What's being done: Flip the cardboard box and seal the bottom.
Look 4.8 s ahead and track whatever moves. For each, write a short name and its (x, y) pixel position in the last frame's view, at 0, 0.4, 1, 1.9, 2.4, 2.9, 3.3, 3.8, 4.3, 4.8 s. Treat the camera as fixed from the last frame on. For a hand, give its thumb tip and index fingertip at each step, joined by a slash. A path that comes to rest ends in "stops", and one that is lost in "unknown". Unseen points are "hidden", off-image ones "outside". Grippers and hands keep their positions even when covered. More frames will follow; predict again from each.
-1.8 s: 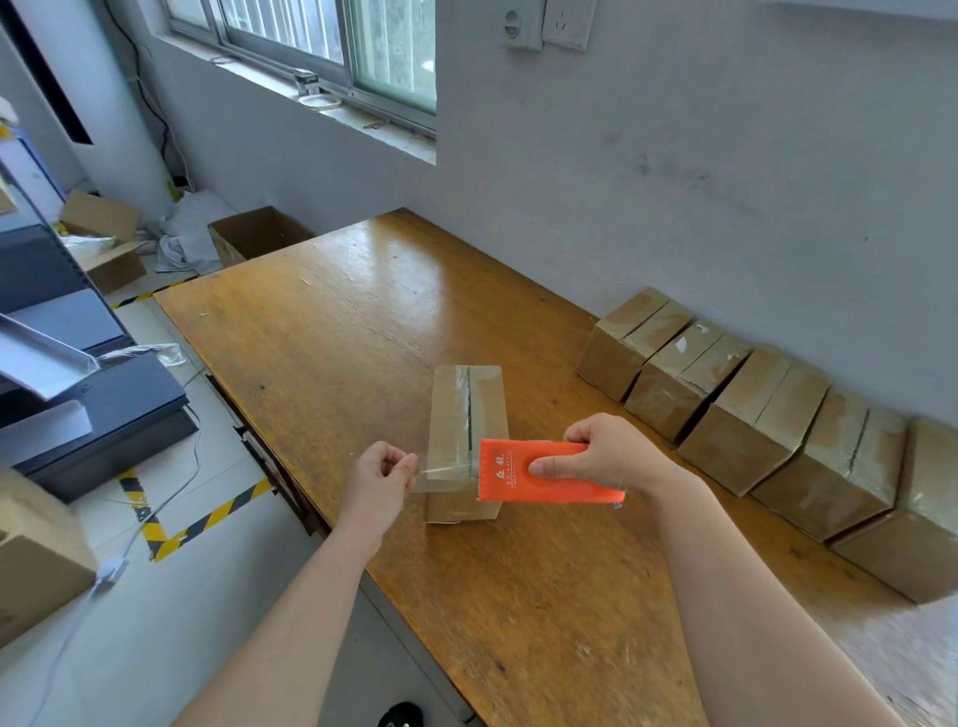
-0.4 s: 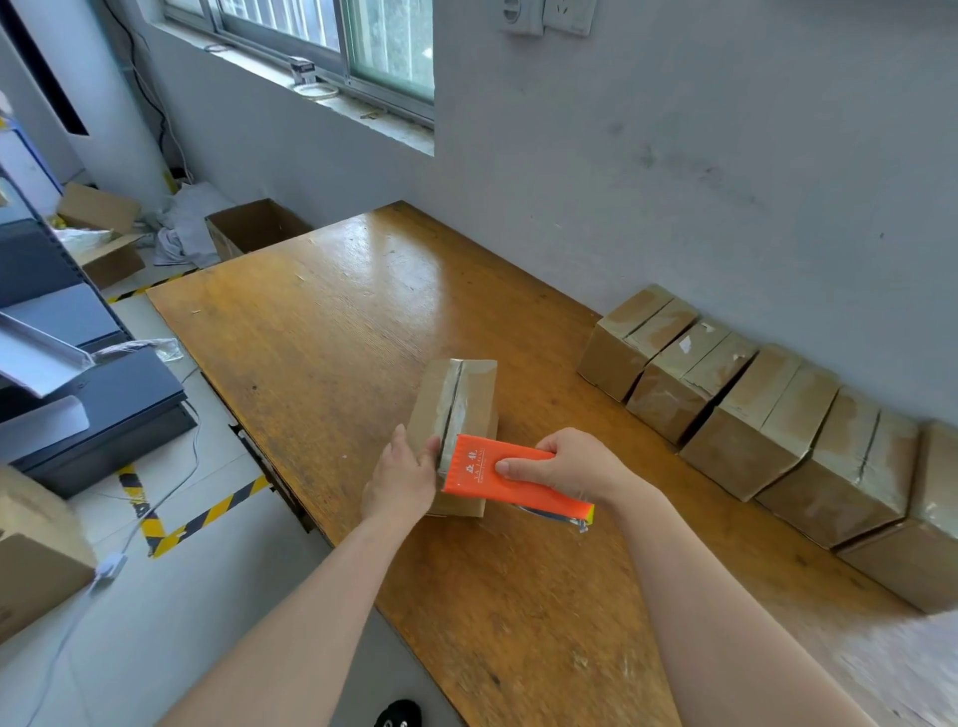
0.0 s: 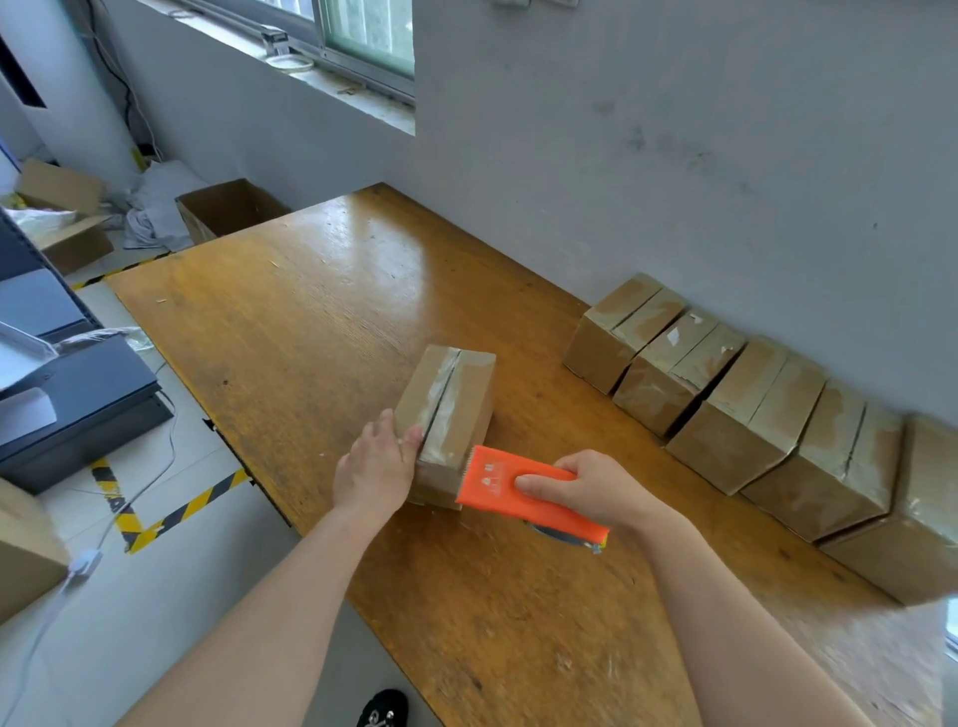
orange tape dispenser: (533, 498) (608, 515) (519, 488) (505, 491) (565, 491) (584, 502) stops
left hand: (417, 421)/(388, 406) (424, 414)/(396, 403) (436, 416)/(404, 400) (432, 418)/(401, 413) (431, 419)/(395, 398) (402, 491)/(405, 424) (373, 475)/(400, 429) (400, 458)/(414, 437) (394, 464)/(414, 433) (401, 443)/(405, 445)
right hand: (514, 474)/(538, 495) (587, 489)/(603, 503) (516, 468)/(544, 490) (507, 461)/(525, 490) (548, 512)/(585, 500) (454, 485)/(479, 465) (470, 484)/(472, 457) (459, 471)/(476, 466) (461, 462)/(475, 468) (450, 456)/(473, 488)

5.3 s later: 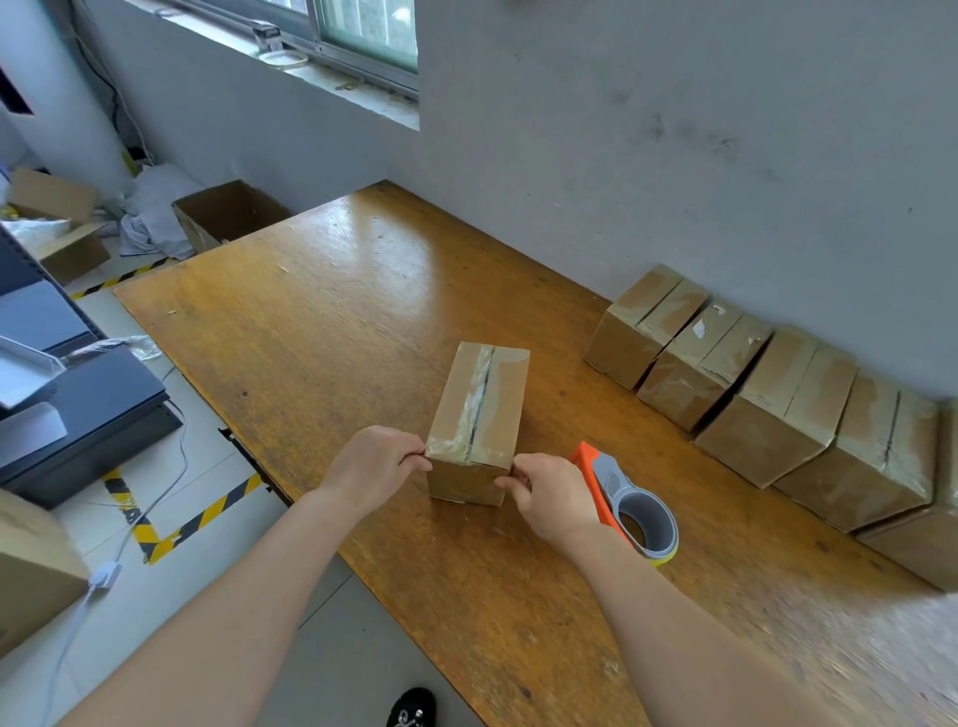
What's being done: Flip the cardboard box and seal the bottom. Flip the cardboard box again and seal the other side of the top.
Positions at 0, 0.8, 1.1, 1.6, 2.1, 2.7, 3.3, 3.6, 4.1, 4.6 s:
small taped cardboard box: (477, 421) (474, 414) (475, 413) (489, 407) (487, 408) (492, 410) (458, 410) stops
orange tape dispenser: (626, 504) (626, 504) (626, 504) (626, 504) (626, 504) (626, 504) (626, 504) (619, 500) (557, 399) (515, 423)
left hand: (426, 455)/(414, 469) (424, 448)/(430, 446) (427, 438)/(436, 418) (475, 421)/(436, 405) (465, 428)/(437, 406) (483, 445)/(494, 405) (470, 423)/(433, 371) (464, 421)/(453, 376) (487, 346)/(499, 339) (458, 352)/(471, 376)
right hand: (498, 471)/(502, 478) (505, 464)/(517, 481) (511, 461)/(529, 480) (528, 413)/(532, 435) (525, 424)/(518, 441) (552, 426)/(575, 390) (537, 443)/(540, 429) (573, 513)/(619, 513) (563, 434)/(559, 415) (505, 420)/(523, 415)

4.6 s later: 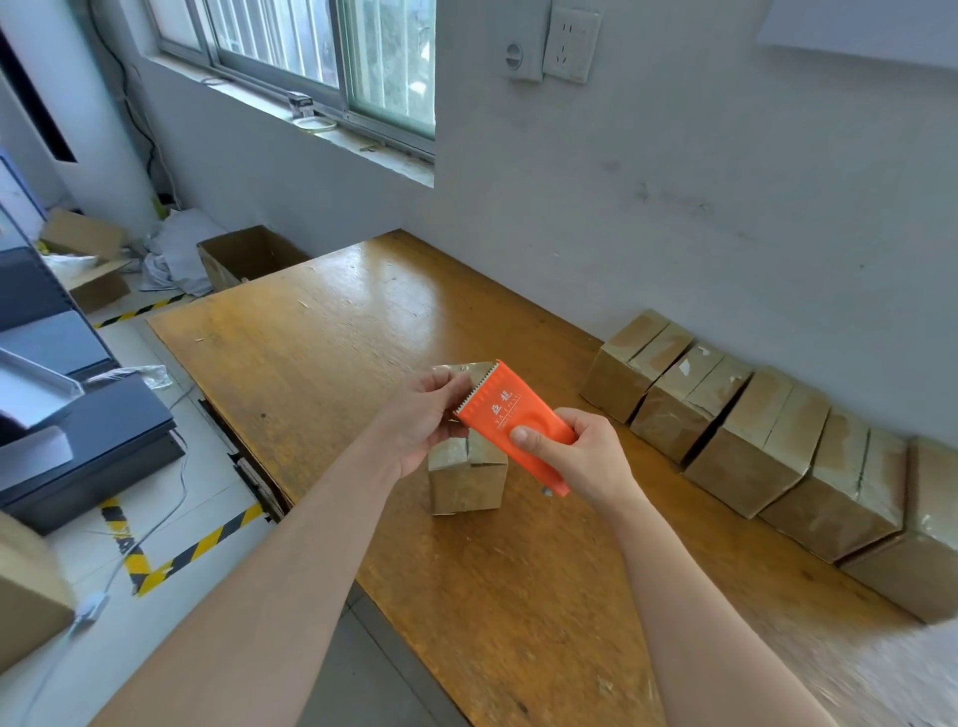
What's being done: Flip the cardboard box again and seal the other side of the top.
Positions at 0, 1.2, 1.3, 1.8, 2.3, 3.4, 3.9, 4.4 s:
small taped cardboard box: (467, 447) (467, 447) (467, 447) (467, 447) (467, 447) (490, 427) stops
orange tape dispenser: (519, 426) (567, 440) (571, 440) (575, 443) (566, 443) (574, 497) (610, 522) (568, 518)
left hand: (469, 373)/(480, 394) (404, 457)/(406, 470) (410, 455)/(411, 468) (420, 463)/(423, 475) (418, 453)/(424, 479) (461, 435)/(443, 428) stops
right hand: (509, 430)/(525, 431) (540, 417)/(581, 442) (545, 415)/(584, 440) (550, 422)/(588, 450) (536, 425)/(577, 445) (558, 476)/(580, 505) (593, 501)/(614, 532) (543, 494)/(585, 519)

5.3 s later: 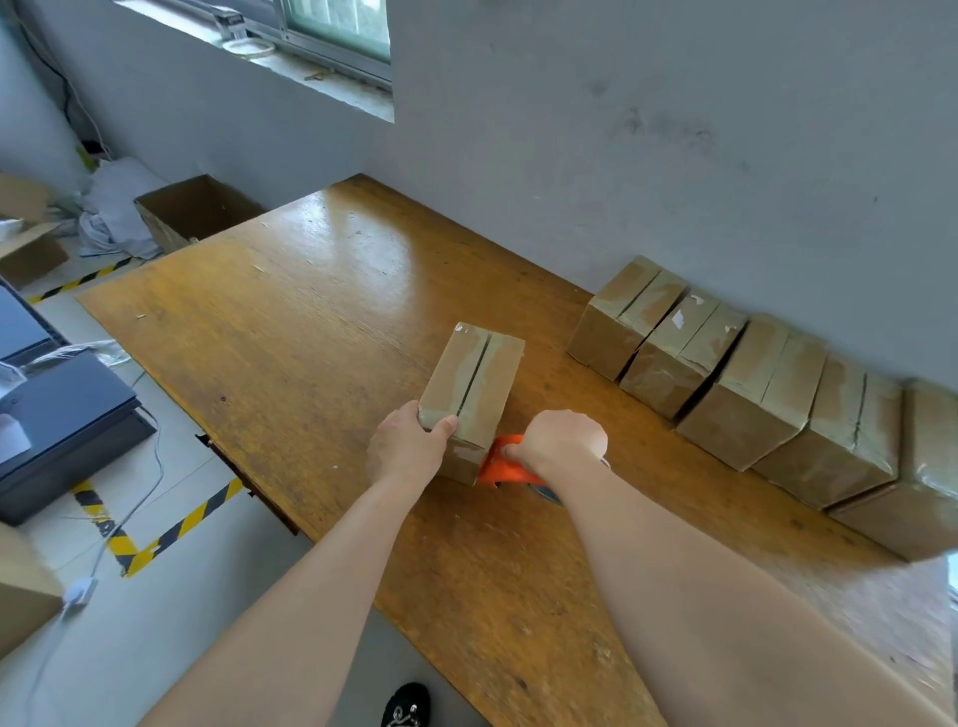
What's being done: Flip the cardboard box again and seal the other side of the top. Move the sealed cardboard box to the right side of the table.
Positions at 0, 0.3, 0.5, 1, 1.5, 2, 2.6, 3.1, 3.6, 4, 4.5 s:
small taped cardboard box: (470, 402) (467, 400) (465, 399) (462, 398) (470, 398) (467, 396) (466, 393) (463, 393) (461, 394) (459, 392) (480, 364)
orange tape dispenser: (519, 466) (519, 460) (517, 459) (562, 436) (584, 473) stops
left hand: (450, 410)/(426, 405) (450, 412)/(424, 409) (450, 413)/(425, 412) (450, 412)/(424, 417) (436, 435)/(447, 423) (427, 428)/(428, 431) (404, 419)/(408, 420) (416, 431)/(427, 399) (420, 425)/(429, 400) (422, 402)/(401, 375) (437, 364)/(446, 355)
right hand: (509, 444)/(540, 458) (516, 450)/(539, 445) (524, 456)/(534, 445) (548, 436)/(569, 446) (477, 444)/(508, 468) (488, 440)/(504, 463) (507, 444)/(505, 452) (478, 436)/(479, 405) (470, 433)/(487, 422) (445, 438)/(497, 373) (490, 396)/(520, 345)

